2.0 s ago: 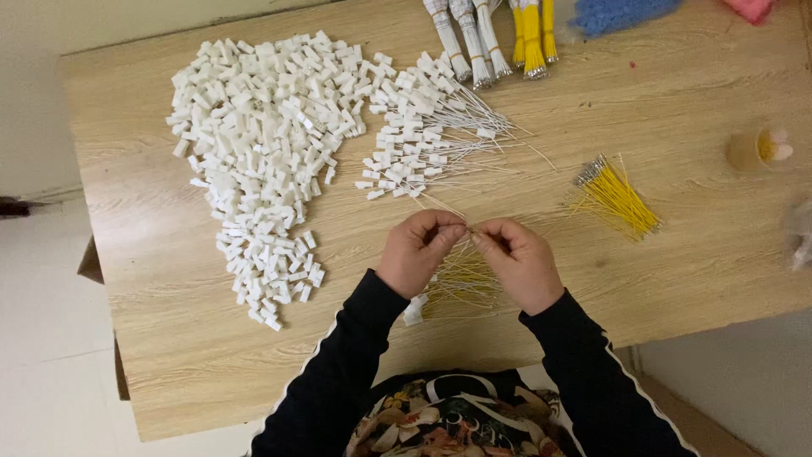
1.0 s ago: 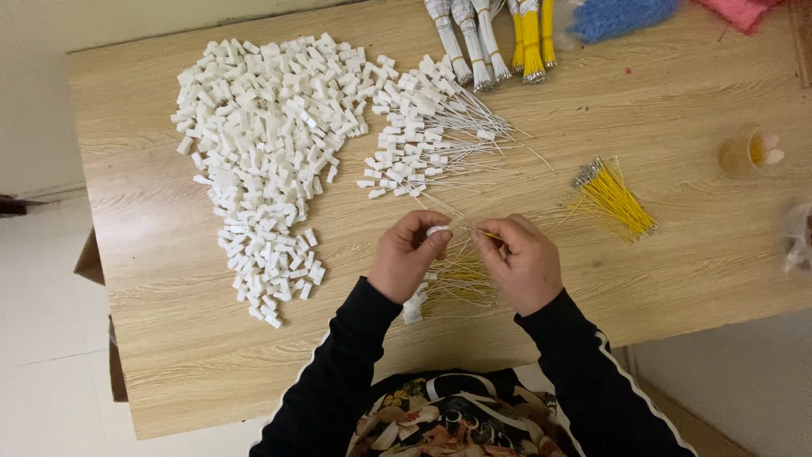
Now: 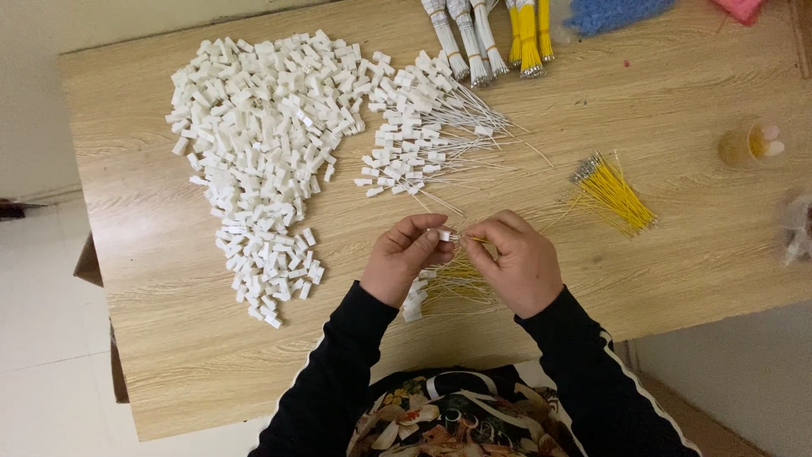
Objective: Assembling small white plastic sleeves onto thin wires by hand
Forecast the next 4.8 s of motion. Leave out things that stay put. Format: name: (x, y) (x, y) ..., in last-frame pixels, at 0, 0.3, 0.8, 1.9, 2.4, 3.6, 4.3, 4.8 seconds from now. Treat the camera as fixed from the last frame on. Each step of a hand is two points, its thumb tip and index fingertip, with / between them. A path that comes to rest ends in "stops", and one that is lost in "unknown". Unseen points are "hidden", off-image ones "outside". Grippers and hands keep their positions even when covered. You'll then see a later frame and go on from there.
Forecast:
white plastic sleeve with white wire: (483, 131) (483, 131) (483, 131) hidden hidden hidden (442, 247) (452, 244)
small bunch of yellow wires: (478, 240) (477, 241) (475, 242) (517, 240) (529, 223) (498, 232) (495, 248) (491, 249)
left hand: (435, 234)/(443, 220) (438, 235)/(446, 225) (440, 239)/(447, 233) (481, 140)/(478, 132) (483, 141)/(481, 132) (451, 232)/(454, 235) (452, 239)/(447, 227) (446, 234)/(449, 235)
right hand: (468, 241)/(468, 237) (463, 245)/(463, 237) (464, 246)/(467, 239) (510, 240)/(501, 235) (520, 223)/(512, 217) (490, 235)/(484, 237) (475, 249)/(475, 239) (472, 251)/(473, 241)

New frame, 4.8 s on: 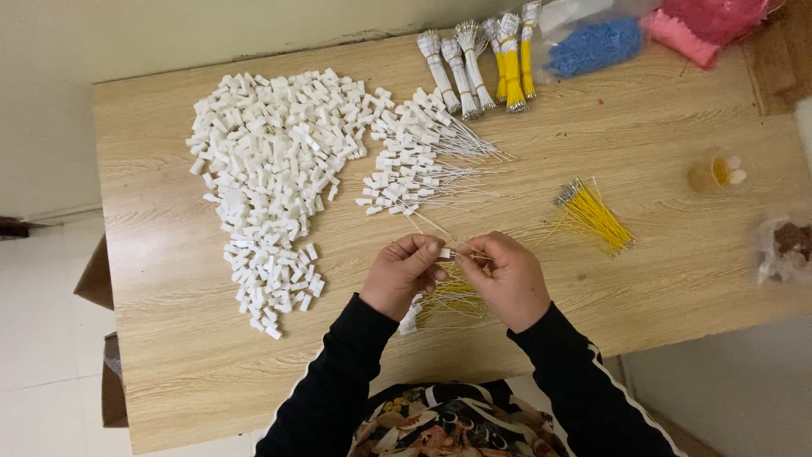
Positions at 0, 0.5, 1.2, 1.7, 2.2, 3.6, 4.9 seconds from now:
white plastic sleeve with white wire: (444, 254) (442, 255) (425, 250) (425, 250) (425, 250) hidden hidden
small bunch of yellow wires: (478, 256) (473, 255) (501, 228) (480, 244) (490, 248) (477, 255) (472, 257)
left hand: (438, 244)/(441, 246) (437, 245)/(438, 248) (413, 240)/(414, 230) (397, 203)/(399, 191) (409, 199)/(406, 188) (435, 242)/(448, 237) (427, 239)/(435, 236)
right hand: (461, 259)/(462, 249) (457, 258)/(457, 251) (494, 227)/(486, 223) (473, 246)/(470, 241) (476, 249)/(474, 246) (466, 254)/(464, 252) (459, 257)/(460, 254)

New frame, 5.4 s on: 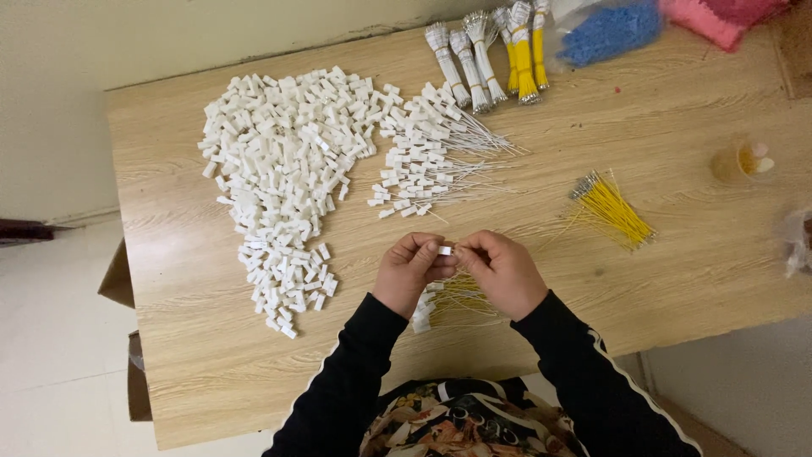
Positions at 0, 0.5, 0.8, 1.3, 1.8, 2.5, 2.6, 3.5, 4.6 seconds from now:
left hand: (434, 242)/(441, 241) (426, 255)/(434, 254) (433, 249)/(430, 247) (411, 209)/(407, 201) (419, 213)/(424, 201) (437, 246)/(446, 236) (439, 245)/(448, 237) (436, 248)/(442, 243) (434, 253)/(440, 250)

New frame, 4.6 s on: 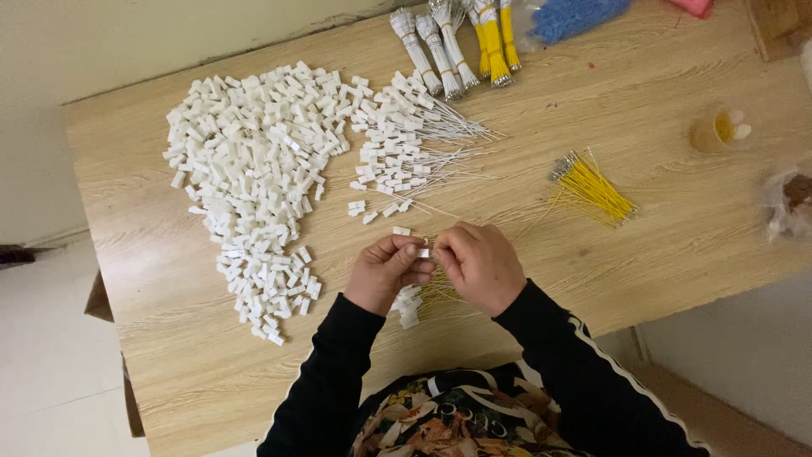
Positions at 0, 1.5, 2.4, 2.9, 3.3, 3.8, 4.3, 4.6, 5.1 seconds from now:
white plastic sleeve with white wire: (357, 206) (357, 206) (357, 206) (357, 206) (357, 206) (357, 206) (375, 218) (388, 226) (413, 241)
small bunch of yellow wires: hidden (577, 195) (505, 215) (448, 228) (442, 231) (444, 225) (468, 206) (470, 212) (446, 240)
left hand: (414, 248)/(421, 244) (405, 267)/(409, 259) (394, 224)/(392, 216) (414, 224)/(415, 214) (418, 231)/(423, 233) (411, 227)/(414, 230) (368, 190)/(358, 178) (368, 190)/(362, 180) (400, 246)/(405, 237)
right hand: (437, 253)/(440, 252) (558, 209)/(564, 208) (501, 219)/(500, 220) (452, 232)/(449, 232) (434, 237)/(436, 237) (435, 233)/(440, 241) (456, 217)/(455, 219) (455, 220)/(458, 227) (435, 246)/(438, 238)

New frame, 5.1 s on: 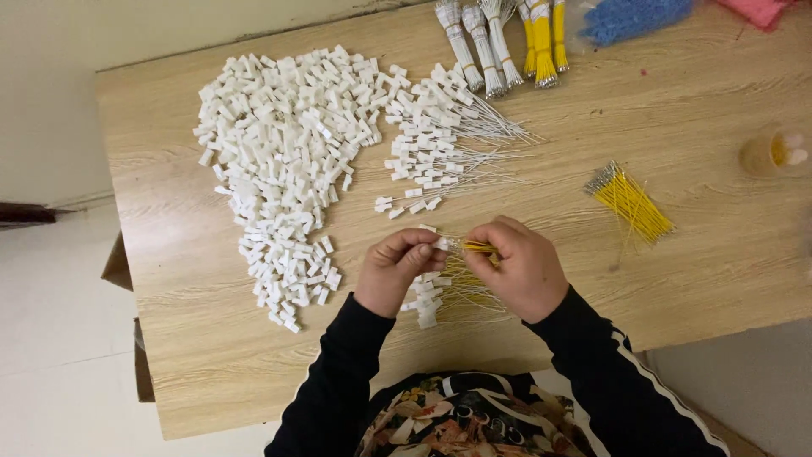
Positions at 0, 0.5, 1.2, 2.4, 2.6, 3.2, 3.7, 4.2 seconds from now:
white plastic sleeve with white wire: (383, 203) (383, 203) (383, 203) (383, 203) (383, 203) hidden hidden (451, 238)
small bunch of yellow wires: (480, 246) (486, 251) (484, 252) (473, 244) (570, 199) (515, 218) (490, 227) (478, 238)
left hand: (428, 246)/(435, 238) (431, 249)/(439, 238) (432, 241)/(445, 235) (436, 253)/(442, 248) (424, 256)/(428, 247) (399, 208)/(393, 197) (447, 236)/(446, 221) (458, 239)/(457, 236)
right hand: (467, 251)/(471, 243) (473, 252)/(476, 248) (465, 255)/(470, 249) (469, 250)/(471, 256) (561, 195)/(541, 195) (511, 221)/(508, 218) (485, 226)/(481, 231) (476, 241)/(474, 246)

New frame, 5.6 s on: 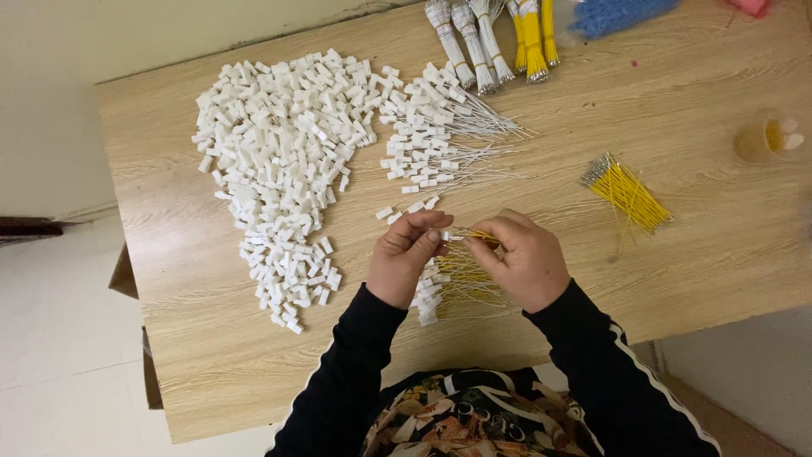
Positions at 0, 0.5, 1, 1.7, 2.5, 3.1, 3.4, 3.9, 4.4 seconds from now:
white plastic sleeve with white wire: (393, 217) (393, 217) (393, 217) (393, 217) (391, 209) (444, 238) (446, 239) (443, 236) (439, 238)
small bunch of yellow wires: (481, 235) (481, 236) (476, 239) (469, 247) (491, 236) (479, 242) (481, 232) (490, 236) (484, 238)
left hand: (438, 231)/(441, 213) (438, 234)/(441, 216) (441, 244)/(441, 228) (389, 224)/(383, 209) (399, 211)/(396, 200) (444, 237)/(447, 234) (442, 234)/(446, 236) (442, 236)/(442, 224) (428, 229)/(440, 228)

